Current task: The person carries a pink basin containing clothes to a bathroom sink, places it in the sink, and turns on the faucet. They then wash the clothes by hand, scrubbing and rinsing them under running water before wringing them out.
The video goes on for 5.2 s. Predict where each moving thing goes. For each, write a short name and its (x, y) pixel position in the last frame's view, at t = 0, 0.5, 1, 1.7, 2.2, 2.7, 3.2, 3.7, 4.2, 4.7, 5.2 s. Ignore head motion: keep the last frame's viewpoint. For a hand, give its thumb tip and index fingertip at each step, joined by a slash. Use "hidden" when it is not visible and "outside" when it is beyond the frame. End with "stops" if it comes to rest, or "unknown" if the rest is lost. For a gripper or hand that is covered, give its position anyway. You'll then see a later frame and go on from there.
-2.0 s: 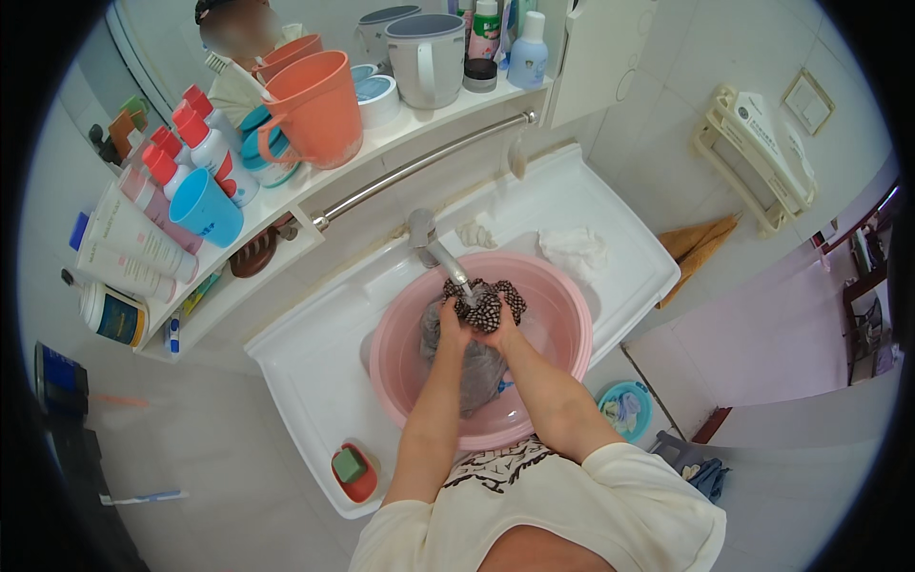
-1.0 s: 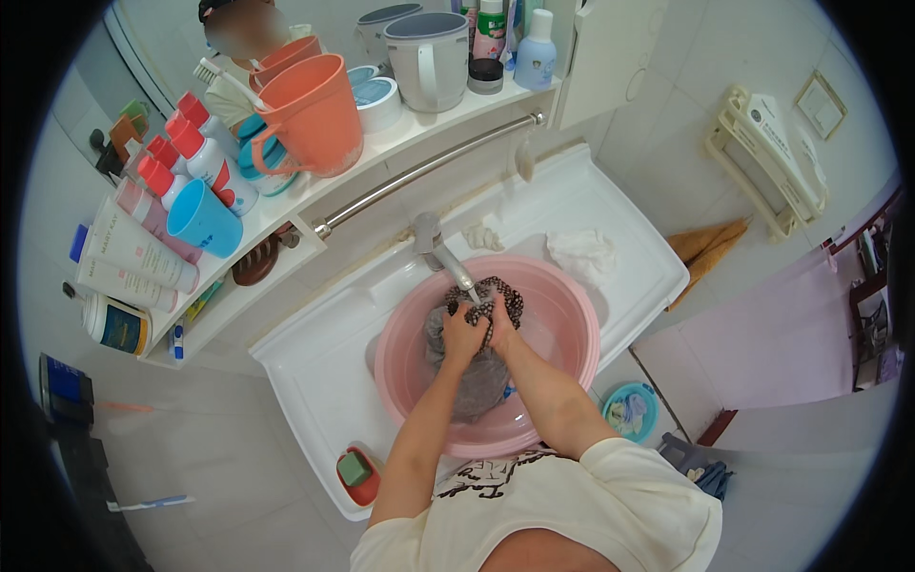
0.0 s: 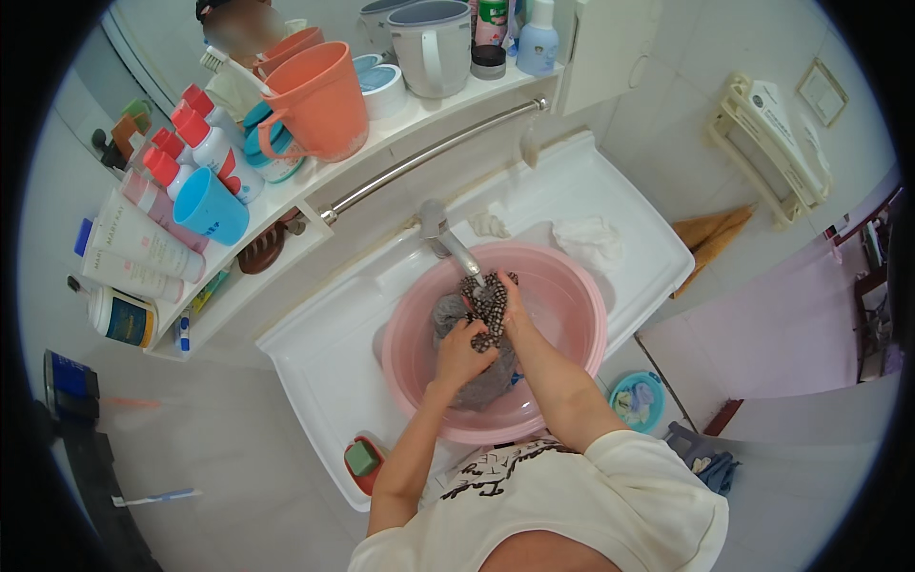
black-and-white checkered garment: (488, 306) (478, 312) (472, 335) (494, 315) (519, 323) (512, 324) (516, 297) (495, 313) (497, 316) (511, 337) (494, 334)
left hand: (493, 350)/(483, 333) (481, 371)/(476, 354) (458, 398)/(456, 380) (459, 316)/(462, 304) (486, 275)/(487, 278) (481, 267)/(476, 273) (497, 325)/(481, 297) (456, 284)/(473, 284) (479, 300)/(460, 296) (488, 292)/(476, 297) (470, 295)/(467, 303)
right hand: (502, 267)/(478, 278) (488, 272)/(477, 277) (488, 284)/(477, 289) (510, 272)/(520, 279) (510, 272)/(517, 271) (492, 282)/(500, 278) (540, 247)/(528, 256) (488, 270)/(493, 276) (499, 267)/(487, 278) (482, 280)/(475, 287) (480, 273)/(479, 288)

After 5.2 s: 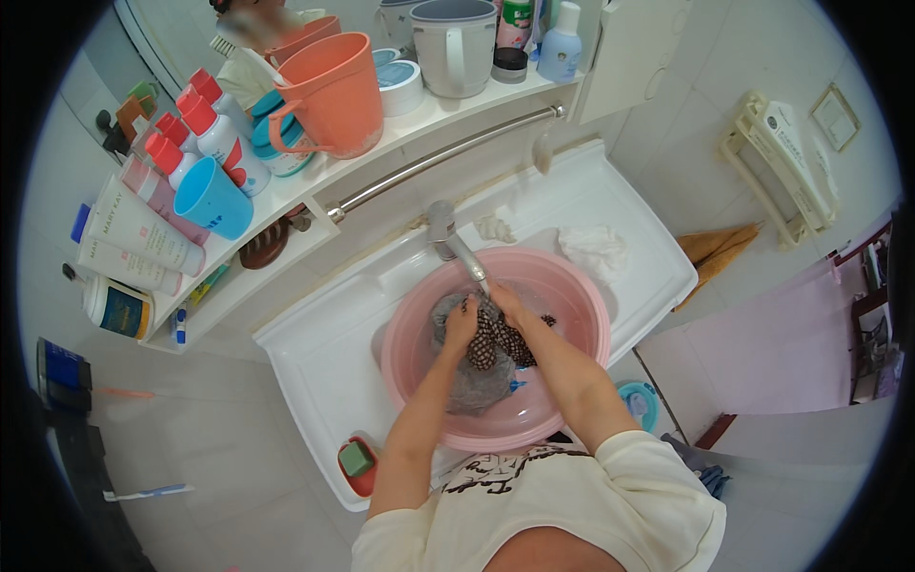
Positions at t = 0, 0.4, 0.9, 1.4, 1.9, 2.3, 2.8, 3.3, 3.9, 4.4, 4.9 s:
black-and-white checkered garment: (495, 339) (485, 335) (507, 315) (478, 317) (492, 308) (481, 311) (490, 337) (487, 315) (504, 321) (502, 311) (456, 351)
left hand: (473, 298)/(470, 307) (451, 339)/(435, 305) (484, 330)/(471, 298) (457, 278)/(473, 284) (510, 323)/(483, 291) (512, 307)/(493, 298) (496, 295)/(484, 295) (476, 288)/(460, 280) (511, 334)/(512, 304) (498, 308)/(484, 287) (518, 307)/(509, 306)
right hand: (484, 277)/(483, 292) (512, 323)/(521, 322) (532, 252)/(529, 256) (496, 318)/(502, 300) (510, 266)/(495, 276) (487, 280)/(474, 289) (491, 283)/(483, 290) (522, 272)/(526, 279) (536, 295)/(543, 297) (522, 283)/(518, 290) (496, 276)/(480, 287)

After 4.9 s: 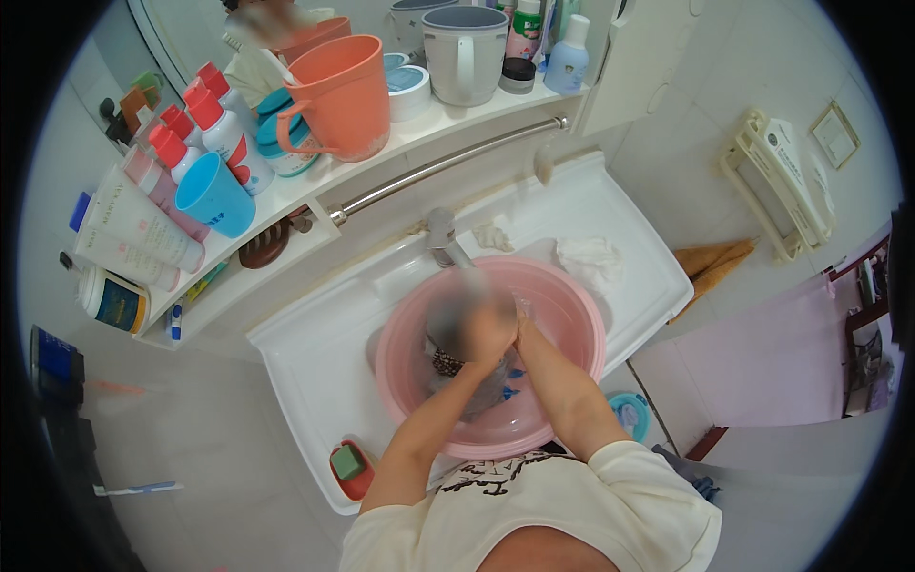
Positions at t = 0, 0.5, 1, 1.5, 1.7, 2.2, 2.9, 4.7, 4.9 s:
black-and-white checkered garment: (450, 357) (484, 334) (510, 319) (517, 329) (522, 334) (533, 397) (506, 378) stops
gray garment: (480, 385) (480, 385) (480, 385) (480, 385) (480, 385) (473, 358) (471, 360) (474, 302) (462, 303)
left hand: (514, 316)/(505, 315) (476, 296)/(488, 301) (490, 311)/(475, 294) (502, 338)/(478, 303) (499, 335)/(483, 308) (537, 411)/(523, 409) (470, 371)/(450, 356) (504, 332)/(496, 316) (517, 335)/(511, 319)
right hand: (492, 284)/(476, 295) (479, 291)/(485, 300) (523, 279)/(528, 285) (512, 308)/(534, 299) (509, 319)/(529, 314) (481, 329)/(486, 307) (503, 354)/(506, 347) (509, 287)/(498, 297) (504, 289)/(491, 300)

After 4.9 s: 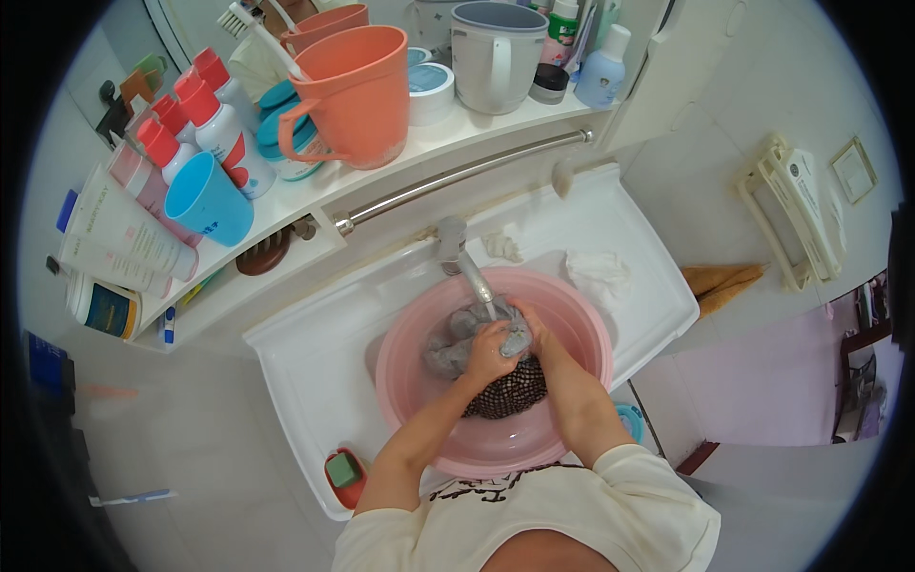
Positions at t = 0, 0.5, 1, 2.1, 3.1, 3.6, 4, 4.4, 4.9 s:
black-and-white checkered garment: (510, 390) (510, 390) (510, 390) (510, 390) (502, 388) (548, 346) (505, 351) (497, 343) (501, 345)
gray garment: (479, 335) (487, 346) (473, 341) (477, 329) (492, 337) (465, 385) (471, 417) (470, 399) (470, 399)
left hand: (522, 350)/(516, 333) (485, 330)/(469, 318) (479, 364)/(468, 337) (481, 351)/(469, 332) (489, 344)/(483, 306) (461, 386)/(470, 365) (481, 433)/(471, 414) (485, 332)/(476, 313) (472, 334)/(454, 318)
right hand: (510, 299)/(496, 310) (503, 306)/(509, 309) (492, 331)/(508, 309) (499, 316)/(513, 305) (514, 383)/(519, 356) (542, 318)/(533, 314) (505, 325)/(507, 323) (505, 322)/(499, 309) (508, 318)/(508, 318)

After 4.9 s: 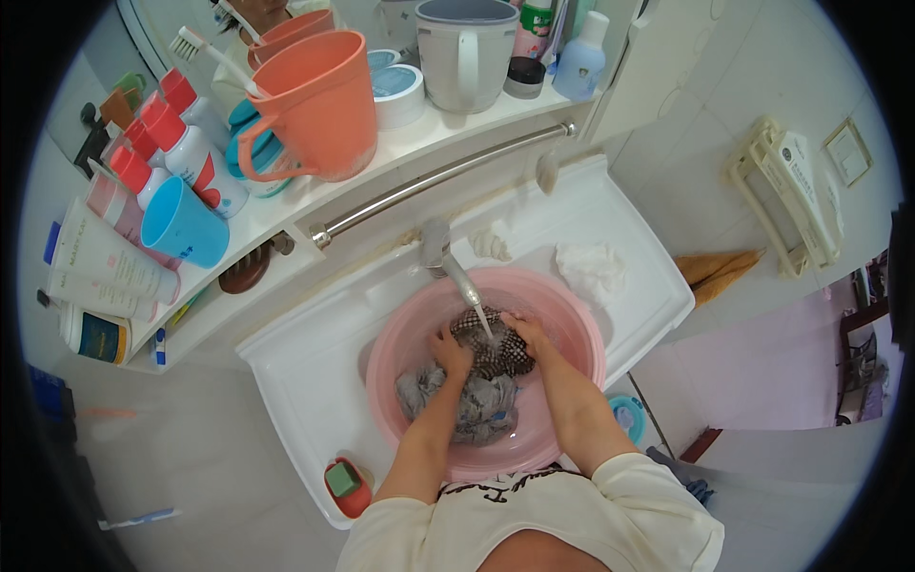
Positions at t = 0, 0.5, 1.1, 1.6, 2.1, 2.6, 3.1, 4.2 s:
black-and-white checkered garment: (495, 345) (504, 351) (500, 350) (527, 367) (529, 367) (515, 376) (517, 363) (517, 363)
gray garment: (470, 403) (470, 403) (463, 406) (452, 381) (454, 364) (450, 357) stops
left hand: (464, 335)/(445, 320) (499, 327)/(488, 321) (476, 383)/(457, 333) (430, 350)/(420, 342) (486, 363)/(477, 323) (482, 360)/(474, 320) (480, 306)/(485, 298) (411, 235)/(418, 226)
right hand: (501, 317)/(500, 316) (495, 298)/(481, 306) (519, 320)/(522, 303) (533, 353)/(532, 343) (527, 353)/(526, 339) (504, 353)/(501, 326) (510, 277)/(513, 279) (445, 227)/(431, 217)

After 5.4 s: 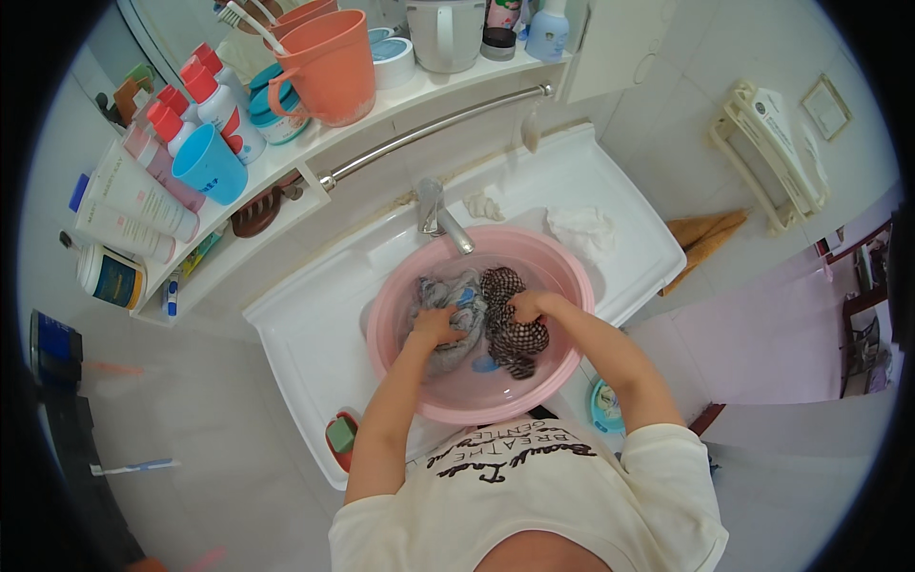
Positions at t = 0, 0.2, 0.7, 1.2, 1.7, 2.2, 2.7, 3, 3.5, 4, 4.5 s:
black-and-white checkered garment: (512, 320) (499, 314) (498, 288) (463, 304) (456, 307) (472, 302) (477, 314) (483, 310) (468, 299) (473, 295) (464, 300)
gray garment: (449, 316) (439, 351) stops
left hand: (463, 340)/(456, 308) (455, 345)/(455, 308) (456, 328)/(464, 274) (439, 286)/(449, 283) (415, 271)/(415, 291) (413, 291)/(398, 298) (468, 297)/(463, 282) (463, 278)/(462, 265) (439, 253)/(435, 256) (392, 249)/(377, 259) (376, 258)/(377, 252)
right hand: (508, 324)/(511, 308) (515, 293)/(512, 297) (509, 231)/(499, 254) (487, 282)/(492, 269) (501, 309)/(503, 283) (526, 268)/(524, 255) (485, 255)/(485, 263) (503, 260)/(505, 259) (486, 288)/(500, 269) (523, 247)/(533, 253) (531, 267)/(533, 264)

